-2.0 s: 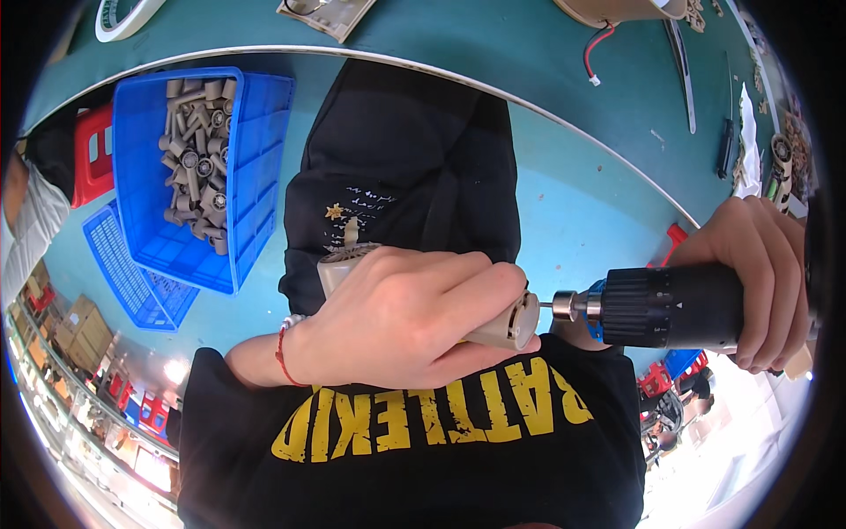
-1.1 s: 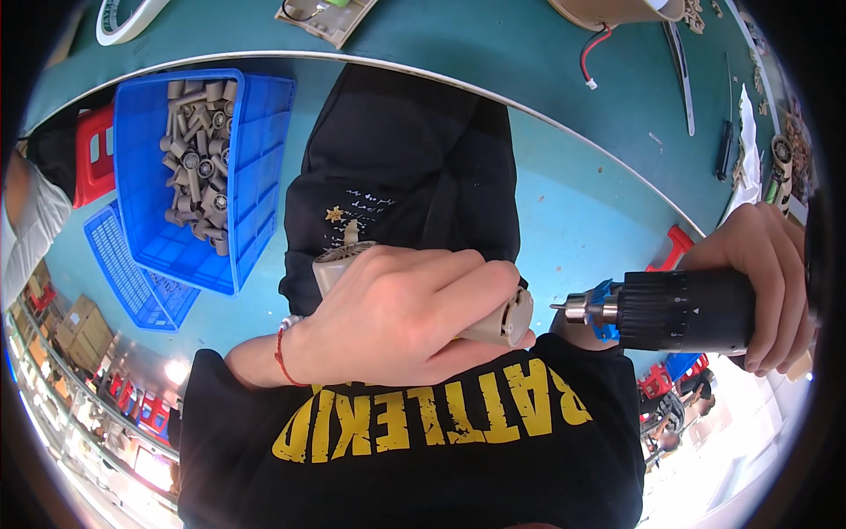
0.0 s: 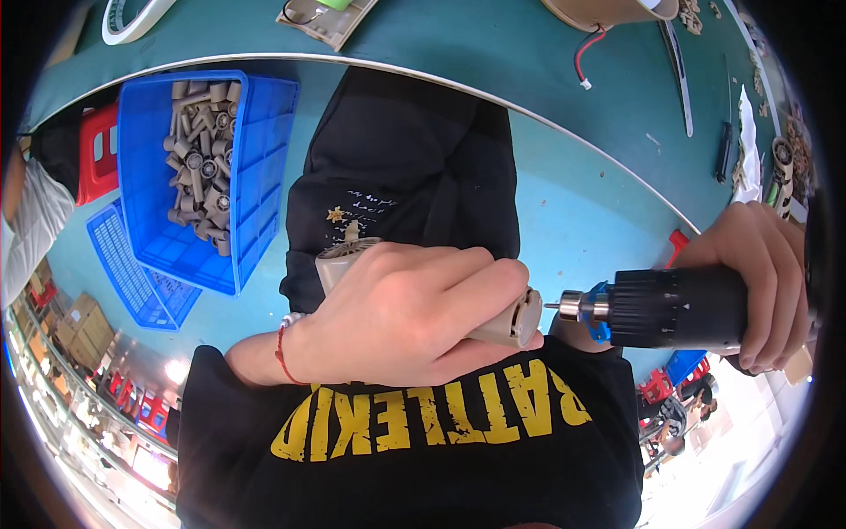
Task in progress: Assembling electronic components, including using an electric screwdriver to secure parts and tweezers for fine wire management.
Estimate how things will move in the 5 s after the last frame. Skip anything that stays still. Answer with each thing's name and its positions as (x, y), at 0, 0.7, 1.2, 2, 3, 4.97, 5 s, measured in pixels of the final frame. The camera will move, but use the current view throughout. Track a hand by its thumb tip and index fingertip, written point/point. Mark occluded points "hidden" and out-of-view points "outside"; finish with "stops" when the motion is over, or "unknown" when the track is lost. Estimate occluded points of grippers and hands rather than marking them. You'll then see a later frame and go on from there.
black electric screwdriver: (674, 308) (666, 310) (667, 306) (761, 248) (744, 239) (773, 326) (767, 335)
tan handheld fan body: (360, 275) (363, 280) (359, 282) (462, 269) (502, 295) hidden hidden
tan plastic handle cover: (502, 325) (502, 323) (497, 322) (498, 256) (630, 228) (595, 357) (586, 351)
left hand: (512, 343)/(506, 289) (515, 347)/(500, 292) (516, 341)/(489, 293) (514, 293)/(526, 257) (549, 329)/(595, 222) (656, 290)/(669, 200) (657, 284)/(664, 217)

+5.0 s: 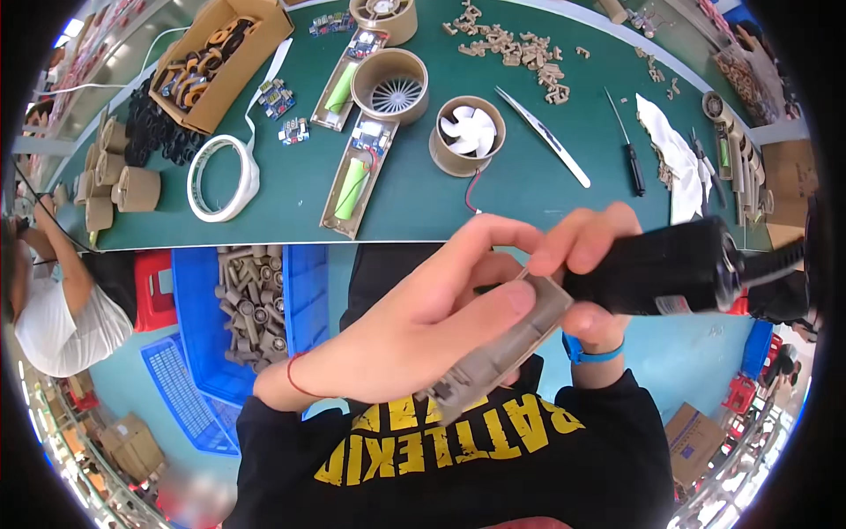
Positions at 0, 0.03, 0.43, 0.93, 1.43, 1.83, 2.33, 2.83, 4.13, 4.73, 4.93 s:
black electric screwdriver: (648, 271) (645, 280) (649, 274) (608, 291) (620, 298) (625, 299) (633, 308) (635, 331) (632, 301) (644, 305) (639, 310)
tan plastic handle cover: (500, 346) (497, 347) (477, 358) (476, 360) (481, 360) (481, 359) (486, 362) (497, 370) (468, 340) (474, 352) (478, 357)
left hand: (509, 301)/(531, 252) (517, 298)/(541, 261) (476, 365)/(527, 347) (483, 361)/(494, 366) (481, 361)/(499, 365) (491, 358)/(498, 368) (491, 363)/(506, 366) (500, 367)/(507, 383) (500, 370)/(505, 341) (497, 364)/(498, 350) (490, 372)/(496, 353)
right hand: (563, 333)/(584, 258) (567, 344)/(589, 269) (750, 236)/(727, 176) (724, 225)/(686, 168) (738, 240)/(708, 195) (746, 250)/(717, 212) (754, 262)/(730, 234) (753, 306)/(733, 272) (740, 284)/(725, 249) (738, 294)/(727, 257) (733, 298)/(721, 261)

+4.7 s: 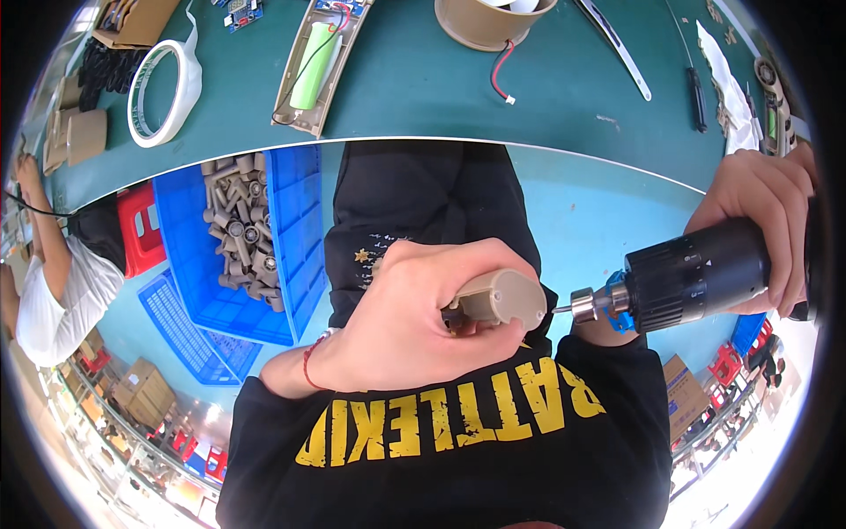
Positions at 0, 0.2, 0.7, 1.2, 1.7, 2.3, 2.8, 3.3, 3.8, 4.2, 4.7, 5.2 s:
black electric screwdriver: (701, 272) (696, 278) (693, 282) (687, 287) (687, 291) (678, 297) (679, 285) (690, 264) (693, 265) (702, 255) (703, 262) (695, 272)
tan plastic handle cover: (492, 300) (496, 306) (497, 300) (494, 299) (494, 305) (489, 311) (484, 302) (478, 291) (514, 275) (489, 261) (497, 284) (498, 294)
left hand: (521, 320)/(525, 302) (510, 327)/(522, 304) (508, 323)/(521, 296) (509, 321)/(518, 294) (505, 324)/(512, 300) (491, 328)/(503, 301) (487, 321)/(495, 296) (492, 315)/(499, 292) (550, 299)/(557, 281) (520, 287)/(537, 238) (507, 306)/(521, 292) (502, 316)/(510, 292)
right hand: (799, 306)/(796, 256) (795, 309)/(793, 258) (791, 315)/(800, 278) unknown

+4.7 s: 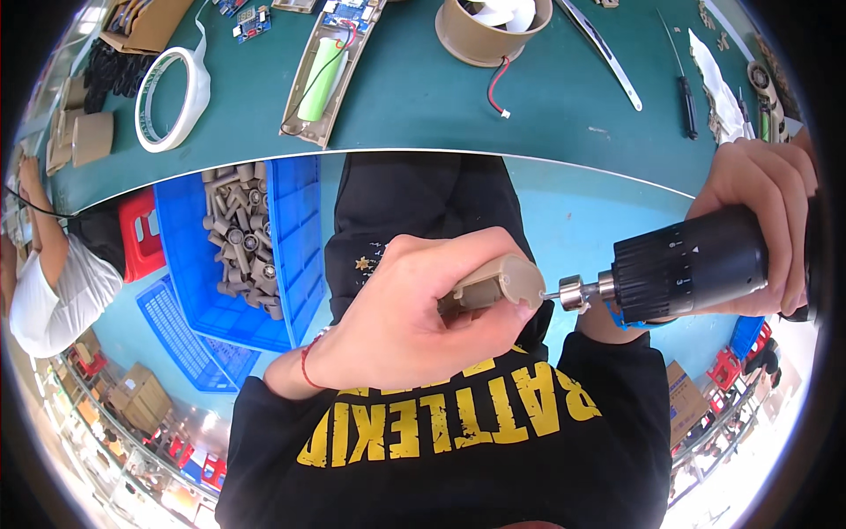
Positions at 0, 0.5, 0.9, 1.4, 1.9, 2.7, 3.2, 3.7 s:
black electric screwdriver: (694, 263) (686, 273) (679, 279) (676, 279) (680, 268) (691, 230) (692, 223) (678, 174)
tan plastic handle cover: (492, 288) (493, 298) (495, 299) (496, 298) (495, 291) (456, 259) (459, 246) (83, 188)
left hand: (502, 309)/(515, 296) (497, 319)/(505, 295) (491, 316)/(499, 295) (489, 316)/(497, 295) (490, 310)/(495, 291) (505, 267)/(509, 248) (501, 280)/(510, 209) (98, 166)/(96, 171)

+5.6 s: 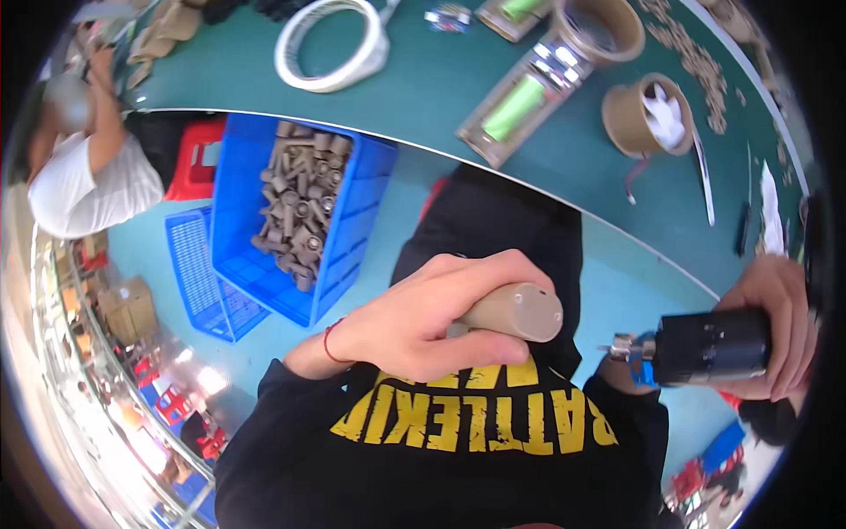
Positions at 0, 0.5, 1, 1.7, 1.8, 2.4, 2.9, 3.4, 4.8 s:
black electric screwdriver: (711, 346) (701, 365) (688, 385) (698, 374) (699, 374) (687, 381) (709, 398) (688, 397) (691, 376)
tan handheld fan body with green battery: (489, 307) (527, 343) (516, 335) (516, 329) (516, 328) (511, 330) (512, 338) stops
tan plastic handle cover: (513, 315) (538, 355) (540, 359) (544, 354) (545, 352) (540, 355) (545, 363) stops
left hand: (521, 370)/(541, 307) (549, 403)/(549, 339) (535, 389)/(541, 337) (546, 380)/(543, 335) (546, 378)/(543, 333) (540, 382)/(525, 338) (537, 389)/(537, 340) stops

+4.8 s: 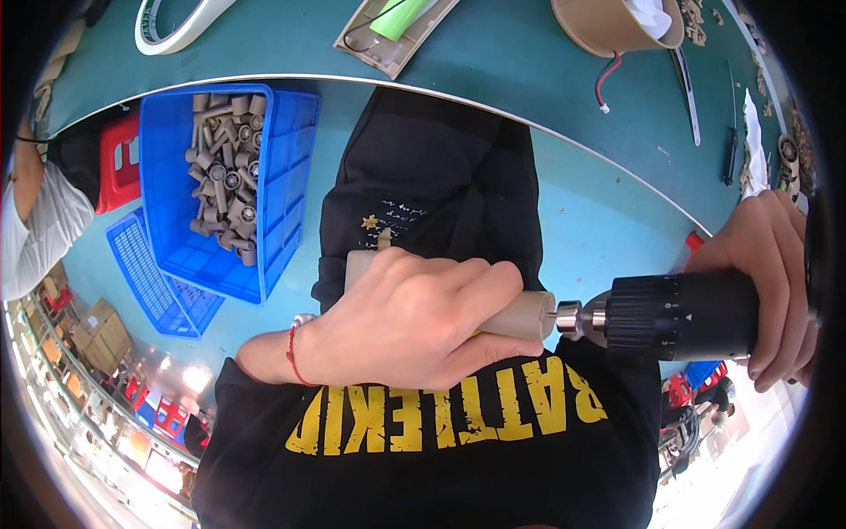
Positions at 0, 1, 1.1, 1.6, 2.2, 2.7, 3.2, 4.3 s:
black electric screwdriver: (681, 316) (682, 315) (681, 319) (667, 329) (689, 294) (724, 244) (710, 276) (710, 216)
tan handheld fan body with green battery: (455, 302) (477, 308) (477, 309) (472, 321) (468, 294) (564, 261) (511, 330) (78, 87)
tan plastic handle cover: (513, 319) (518, 325) (517, 327) (510, 337) (501, 307) (591, 248) (593, 298) (645, 261)
left hand: (505, 349)/(492, 297) (522, 357)/(535, 295) (523, 360)/(536, 298) (515, 370)/(518, 315) (514, 340)/(511, 290) (630, 302)/(588, 222) (558, 329)/(557, 293) (44, 120)/(49, 100)

